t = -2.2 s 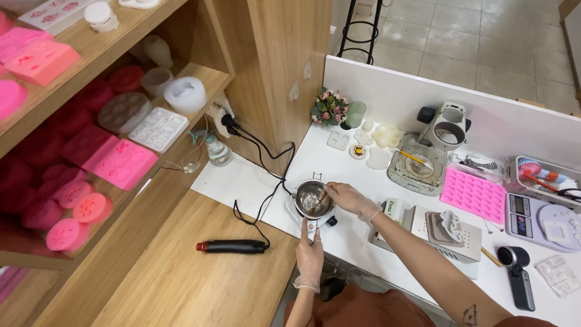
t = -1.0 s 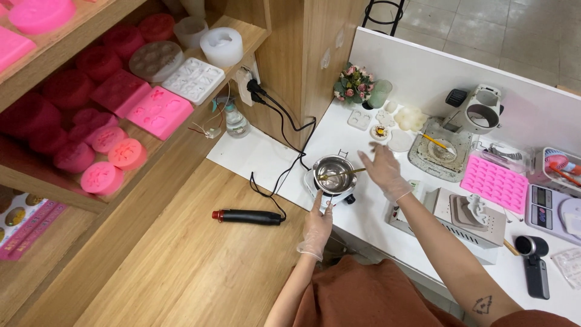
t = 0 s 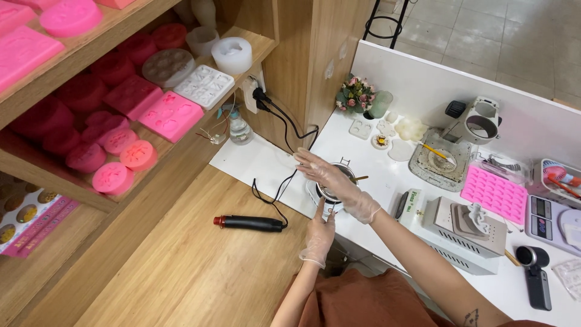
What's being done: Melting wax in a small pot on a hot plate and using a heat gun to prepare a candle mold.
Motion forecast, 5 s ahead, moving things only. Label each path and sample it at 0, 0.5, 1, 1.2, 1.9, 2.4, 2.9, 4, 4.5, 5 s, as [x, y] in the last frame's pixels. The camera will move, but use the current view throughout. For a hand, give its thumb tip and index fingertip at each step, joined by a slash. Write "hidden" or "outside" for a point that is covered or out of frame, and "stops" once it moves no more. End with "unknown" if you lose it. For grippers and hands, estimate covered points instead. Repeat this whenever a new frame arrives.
gold stirring spoon: [360, 178] [360, 178] [344, 174] [349, 172] [353, 172] [359, 170] [358, 170] [355, 160] [355, 154] [349, 155]
right hand: [316, 161]/[303, 148] [407, 155]/[408, 155] [356, 176]/[358, 176] [359, 179]/[358, 179] [363, 180]/[354, 186] [362, 181]/[355, 186] [365, 180]/[359, 185] [362, 174]/[357, 180] [362, 174]/[359, 180] [358, 174]/[354, 181]

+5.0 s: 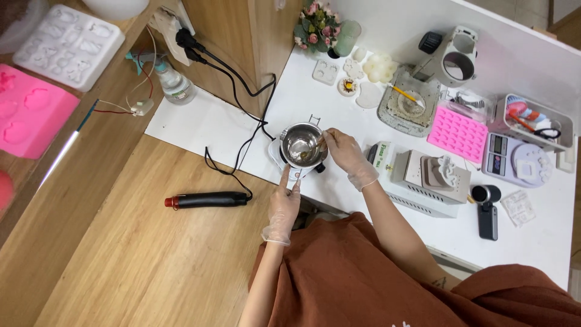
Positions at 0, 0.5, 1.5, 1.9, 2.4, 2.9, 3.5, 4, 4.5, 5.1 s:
small steel melting pot with wire handle: [302, 144] [306, 147] [299, 149] [300, 149] [306, 148] [310, 152] [376, 148] [424, 143] [434, 144] [422, 150]
gold stirring spoon: [316, 146] [314, 143] [313, 141] [308, 146] [313, 143] [320, 147] [400, 148] [436, 140] [430, 140] [423, 144]
left hand: [298, 185]/[286, 165] [301, 186]/[289, 166] [295, 186]/[283, 168] [296, 186]/[283, 168] [303, 185]/[301, 187] [302, 186]/[298, 194] [358, 186]/[346, 198] [417, 187]/[409, 202] [442, 190]/[435, 203] [434, 195]/[430, 208]
right hand: [326, 133]/[321, 140] [320, 131]/[316, 140] [322, 131]/[318, 138] [319, 131]/[316, 137] [322, 128]/[318, 137] [334, 133]/[329, 138] [430, 139]/[417, 140] [488, 131]/[469, 135] [505, 123]/[484, 127] [495, 125]/[474, 131]

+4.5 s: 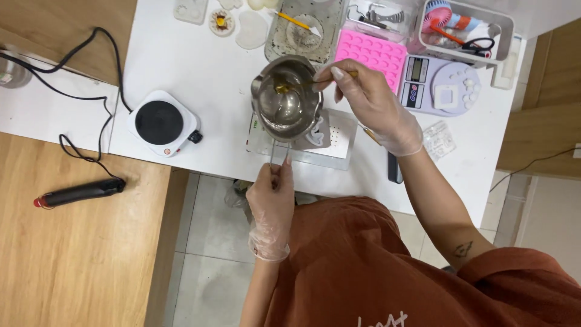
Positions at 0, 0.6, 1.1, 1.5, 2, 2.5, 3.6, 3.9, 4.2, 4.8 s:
small steel melting pot with wire handle: [287, 98] [296, 99] [295, 96] [295, 96] [299, 97] [266, 95] [150, 113] stops
gold stirring spoon: [305, 84] [311, 84] [308, 86] [309, 87] [311, 87] [286, 96] [173, 105] stops
left hand: [287, 162]/[282, 178] [290, 164]/[286, 179] [288, 161]/[284, 176] [288, 162]/[284, 174] [290, 162]/[285, 174] [274, 159]/[278, 174] [198, 135]/[206, 139] [181, 152]/[189, 151] [114, 172]/[118, 192] [99, 168]/[93, 171]
right hand: [336, 71]/[320, 77] [340, 69]/[324, 76] [338, 72]/[323, 78] [339, 73]/[324, 77] [342, 73]/[327, 78] [305, 83]/[297, 82] [305, 175]/[297, 162] [302, 176]/[294, 161] [300, 187]/[290, 173] [292, 198]/[285, 192]

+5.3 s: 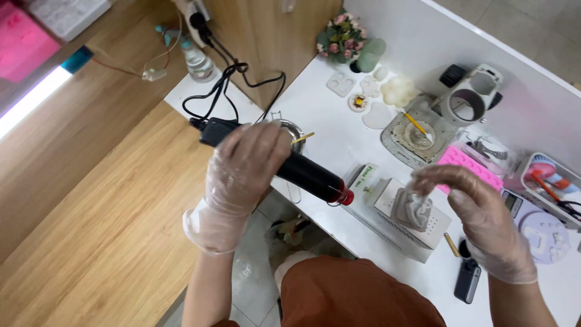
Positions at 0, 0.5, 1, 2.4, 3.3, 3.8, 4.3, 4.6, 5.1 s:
black heat gun with red nozzle: [280, 162] [475, 151] [573, 130] [497, 160] [471, 144] [463, 140] [463, 140] [472, 144] [468, 144]
left hand: [273, 139]/[285, 131] [433, 80]/[503, 38] [416, 145]/[431, 117] [391, 224]/[393, 216] [386, 221]/[386, 214] [382, 221]/[382, 214] stops
right hand: [451, 188]/[420, 180] [440, 183]/[430, 140] [519, 119]/[552, 73] [514, 138]/[493, 135] [474, 106]/[460, 119] [450, 104]/[439, 115] [450, 106]/[441, 115] [466, 109]/[454, 119] [467, 107]/[454, 120]

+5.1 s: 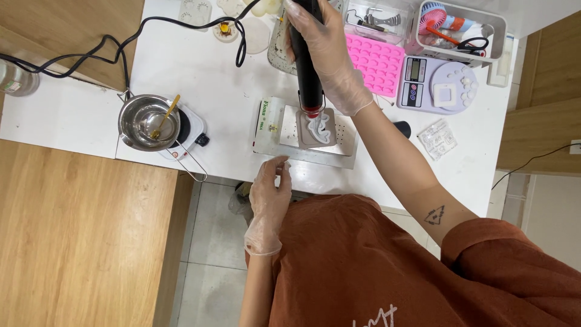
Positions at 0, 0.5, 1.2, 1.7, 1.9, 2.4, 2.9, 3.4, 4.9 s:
black heat gun with red nozzle: [306, 56] [302, 56] [282, 75] [313, 60] [338, 59] [336, 73] [327, 74] [327, 76] [325, 81]
right hand: [288, 3]/[291, 25] [284, 5]/[286, 25] [243, 60]/[253, 61] [289, 29]/[293, 37] [331, 14]/[327, 28] [347, 39]/[329, 48] [326, 47]/[318, 50] [320, 58]/[315, 52] [320, 57]/[312, 55]

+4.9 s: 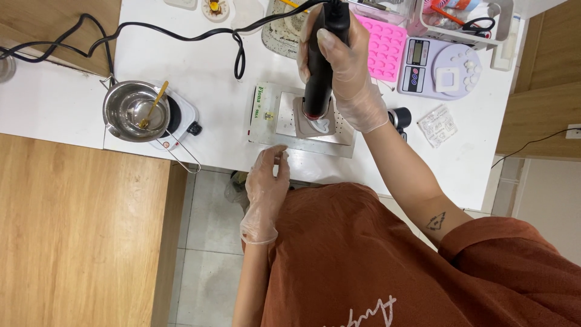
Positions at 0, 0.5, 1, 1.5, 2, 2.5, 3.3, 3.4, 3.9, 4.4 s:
black heat gun with red nozzle: [324, 60] [324, 64] [282, 90] [272, 93] [345, 79] [348, 83] [339, 58] [340, 53] [317, 71] [222, 109]
left hand: [284, 157]/[284, 149] [284, 156]/[284, 148] [283, 159]/[284, 153] [287, 172]/[285, 169] [289, 173]/[286, 169] [288, 174]/[284, 170] [286, 178]/[283, 173] [286, 178]/[283, 174] [285, 176]/[283, 166] [267, 129]/[231, 92]
right hand: [320, 33]/[310, 31] [318, 39]/[308, 40] [259, 102]/[262, 82] [253, 123]/[257, 108] [347, 65]/[330, 62] [357, 69]/[338, 60] [337, 36]/[326, 29] [332, 31]/[325, 25] outside/[290, 20] [216, 110]/[190, 89]

